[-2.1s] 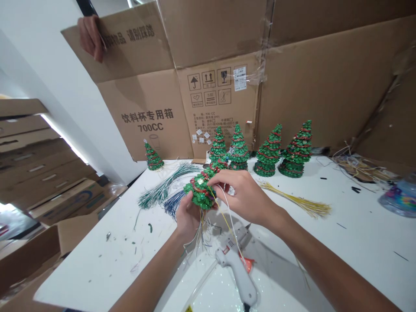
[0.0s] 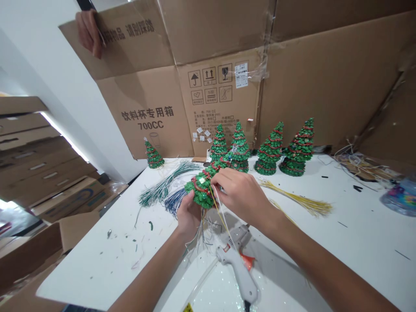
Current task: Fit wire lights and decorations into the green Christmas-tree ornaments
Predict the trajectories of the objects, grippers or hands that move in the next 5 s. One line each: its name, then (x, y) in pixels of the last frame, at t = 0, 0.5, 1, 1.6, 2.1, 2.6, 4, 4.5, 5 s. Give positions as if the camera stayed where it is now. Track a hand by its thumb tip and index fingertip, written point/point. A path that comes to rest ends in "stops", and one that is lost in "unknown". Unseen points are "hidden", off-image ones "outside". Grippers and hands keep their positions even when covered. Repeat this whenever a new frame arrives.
yellow and white wire light: (222, 217) (220, 215) (209, 216) (214, 217) (212, 217) (210, 219) (209, 221) (206, 222) (212, 221)
right hand: (215, 184)/(213, 189) (214, 186)/(211, 192) (212, 191)/(209, 190) (213, 187)/(212, 193) (212, 190)/(207, 190) (213, 186)/(212, 192) (214, 187)/(207, 193) (212, 191)/(209, 197) (211, 194)/(209, 199)

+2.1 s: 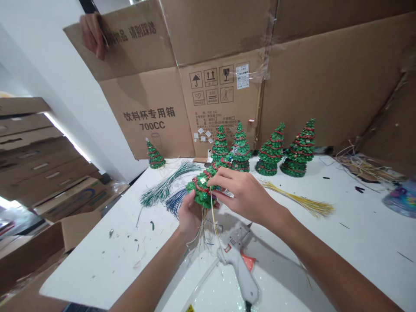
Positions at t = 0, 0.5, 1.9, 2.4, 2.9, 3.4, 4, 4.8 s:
yellow and white wire light: (213, 217) (212, 219) (211, 221) (208, 221) (213, 221) (229, 183) (233, 208) (239, 190)
right hand: (213, 190)/(209, 190) (214, 186)/(214, 192) (216, 187)/(208, 193) (213, 191)/(210, 197) (212, 193)/(211, 198) (217, 184)/(215, 189) (217, 190)/(216, 195) (219, 180)/(220, 184)

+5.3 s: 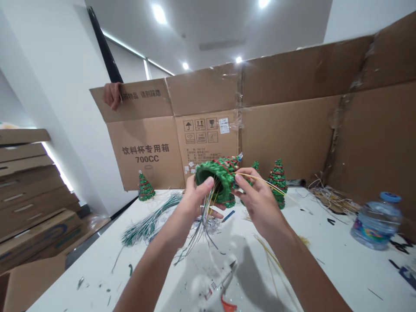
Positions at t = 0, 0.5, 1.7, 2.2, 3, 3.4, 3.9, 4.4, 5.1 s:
green Christmas-tree ornament with red garland: (219, 177) (247, 163) (242, 177) (243, 180) (238, 182) (239, 183) stops
yellow and white wire light: (263, 181) (283, 170) (296, 163) (299, 167) (280, 174) (284, 177) (287, 180) (282, 164) (280, 173)
left hand: (218, 177)/(215, 174) (253, 176)/(238, 165) (241, 182)/(248, 183) (244, 182)/(246, 187) (235, 189)/(233, 199) (236, 184)/(235, 193) (242, 184)/(244, 183) (237, 183)/(244, 187) (239, 186)/(240, 192)
right hand: (235, 175)/(237, 176) (264, 161)/(260, 162) (259, 172)/(260, 170) (257, 171)/(259, 173) (249, 173)/(251, 174) (251, 172)/(251, 174) (255, 172)/(253, 173) (250, 174)/(250, 175) (252, 171)/(252, 174)

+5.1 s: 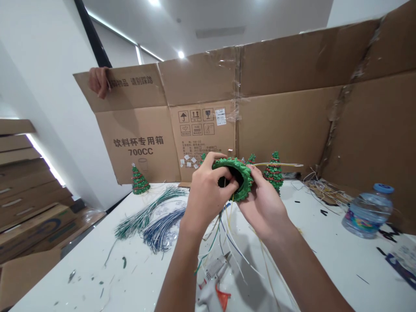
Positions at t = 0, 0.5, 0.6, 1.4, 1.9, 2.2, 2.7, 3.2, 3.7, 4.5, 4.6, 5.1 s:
green Christmas-tree ornament with red garland: (237, 176) (236, 175) (235, 176) (239, 175) (245, 174) (247, 173) (244, 175) (243, 175) (243, 176) (242, 175) (243, 175) (240, 169)
yellow and white wire light: (278, 164) (277, 161) (276, 162) (269, 159) (276, 158) (278, 157) (271, 157) (259, 160) (258, 161) hidden hidden hidden
left hand: (234, 178)/(235, 185) (233, 177)/(237, 179) (233, 177)/(239, 178) (234, 177)/(234, 183) (239, 177)/(238, 186) (243, 176)/(247, 170) (239, 174)/(242, 178) (239, 180)/(242, 178) (239, 177)/(244, 181) (238, 174)/(245, 175) (239, 174)/(246, 175) (236, 171)/(242, 174)
right hand: (248, 163)/(248, 166) (248, 163)/(249, 165) (248, 164)/(247, 165) (251, 163)/(251, 163) (258, 159)/(257, 160) (257, 160)/(256, 159) (254, 162)/(251, 160) (263, 158)/(251, 160) (264, 157)/(255, 162) (254, 161)/(252, 163) (254, 162)/(251, 162) (256, 158)/(260, 165)

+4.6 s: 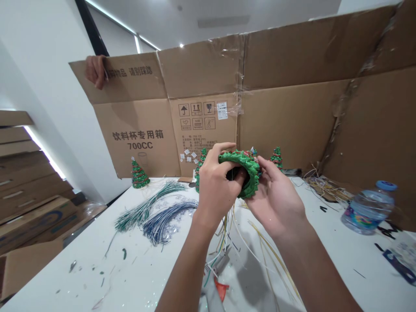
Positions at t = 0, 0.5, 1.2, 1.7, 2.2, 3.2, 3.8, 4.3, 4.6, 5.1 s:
green Christmas-tree ornament with red garland: (244, 169) (242, 163) (244, 159) (245, 161) stops
right hand: (256, 155)/(253, 156) (259, 151)/(263, 158) (259, 146)/(247, 143) (263, 145)/(251, 146) (260, 151)/(248, 149) stops

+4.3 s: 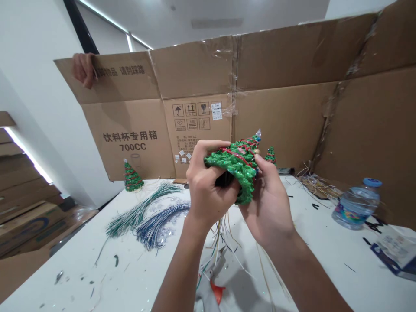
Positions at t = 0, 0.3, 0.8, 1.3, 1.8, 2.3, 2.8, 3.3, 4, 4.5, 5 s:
left hand: (235, 172)/(240, 171) (234, 173)/(241, 169) (233, 172)/(238, 174) (231, 174)/(239, 170) (235, 173)/(239, 171) (233, 173)/(236, 180) (234, 174)/(239, 176) (238, 172)/(244, 170) (241, 173)/(244, 169) (236, 172)/(241, 172) (234, 172)/(238, 170)
right hand: (257, 151)/(243, 152) (256, 152)/(245, 150) (255, 150)/(244, 151) (256, 152)/(243, 151) (258, 152)/(245, 153) (258, 154)/(247, 152) (258, 154)/(249, 150) (263, 151)/(258, 150) (265, 153)/(257, 154) (260, 153)/(253, 145) (254, 152)/(244, 145)

